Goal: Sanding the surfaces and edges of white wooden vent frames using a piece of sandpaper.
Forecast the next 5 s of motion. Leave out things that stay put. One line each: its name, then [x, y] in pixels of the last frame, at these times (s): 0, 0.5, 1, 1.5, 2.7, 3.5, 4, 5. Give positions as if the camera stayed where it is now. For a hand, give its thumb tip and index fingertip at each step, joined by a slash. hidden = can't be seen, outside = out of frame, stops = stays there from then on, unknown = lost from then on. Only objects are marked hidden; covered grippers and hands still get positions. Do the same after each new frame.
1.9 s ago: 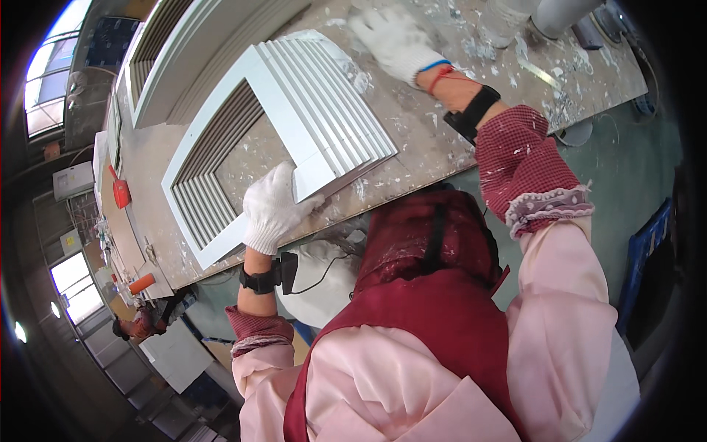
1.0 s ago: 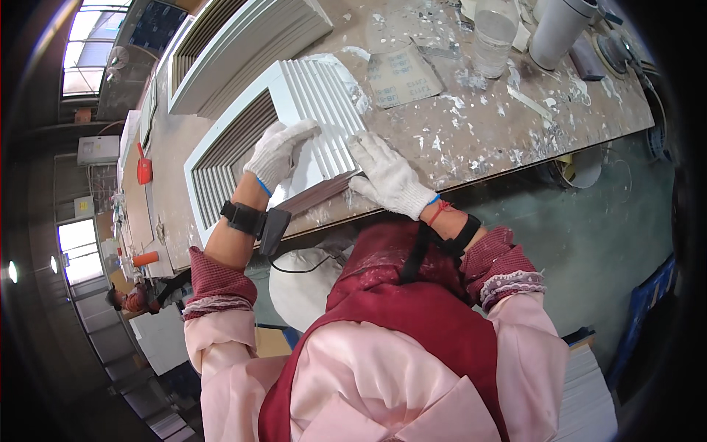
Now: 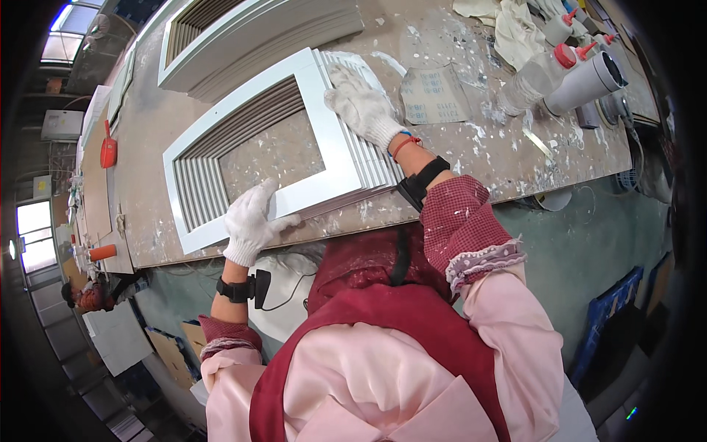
stack of white wooden vent frames: [276, 149] [261, 159] [245, 174] [257, 194] [228, 111] [233, 105] [251, 104] [280, 160]
left hand: [297, 219]/[273, 183] [304, 217]/[280, 181] [293, 249]/[249, 238] [282, 238]/[267, 236] [172, 167]/[156, 112] [187, 180]/[143, 164] [195, 178]/[152, 157] [187, 169]/[205, 165]
right hand: [326, 96]/[334, 71] [390, 226]/[379, 184] [237, 205]/[263, 187] [268, 209]/[275, 200] outside outside [455, 12]/[441, 9] [390, 62]/[373, 75]

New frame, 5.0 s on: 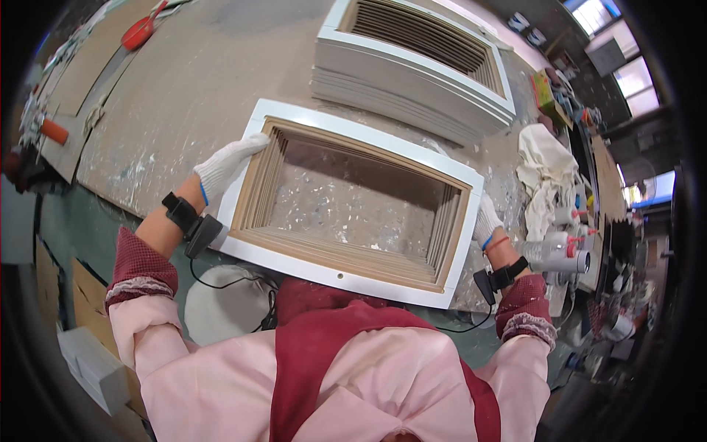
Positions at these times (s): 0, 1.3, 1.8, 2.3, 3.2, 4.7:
stack of white wooden vent frames: [351, 201] [368, 206] [349, 207] [338, 203] [372, 204] [365, 196]
piece of sandpaper: [483, 226] [483, 226] [483, 226] [483, 226] [483, 226] [436, 242]
left hand: [265, 141]/[273, 148] [241, 172]/[240, 172] [197, 166]/[202, 167] [178, 166]/[184, 165] [236, 182]/[228, 129] [372, 270]/[376, 236]
right hand: [470, 186]/[453, 185] [445, 226]/[450, 203] [435, 229]/[444, 202] [435, 228]/[443, 206] [451, 229]/[475, 215] [408, 276]/[426, 239]

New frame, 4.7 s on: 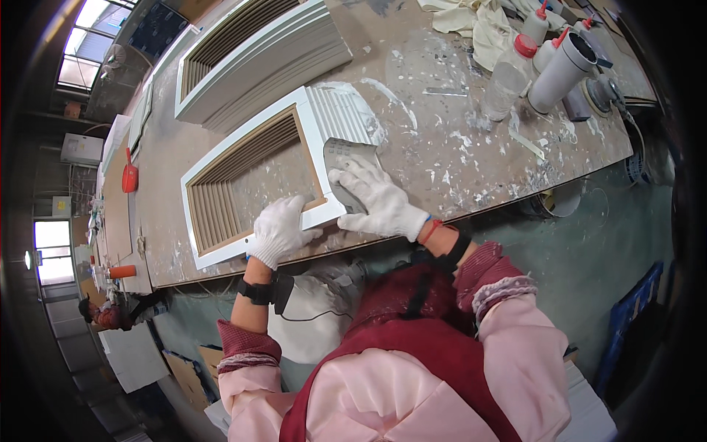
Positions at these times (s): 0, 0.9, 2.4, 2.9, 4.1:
piece of sandpaper: [350, 169] [334, 130] [359, 132] [375, 184] [324, 97]
right hand: [343, 218]/[336, 175] [331, 171]/[324, 135] [353, 159]/[348, 136] [364, 216]/[353, 181] [310, 130]/[311, 106]

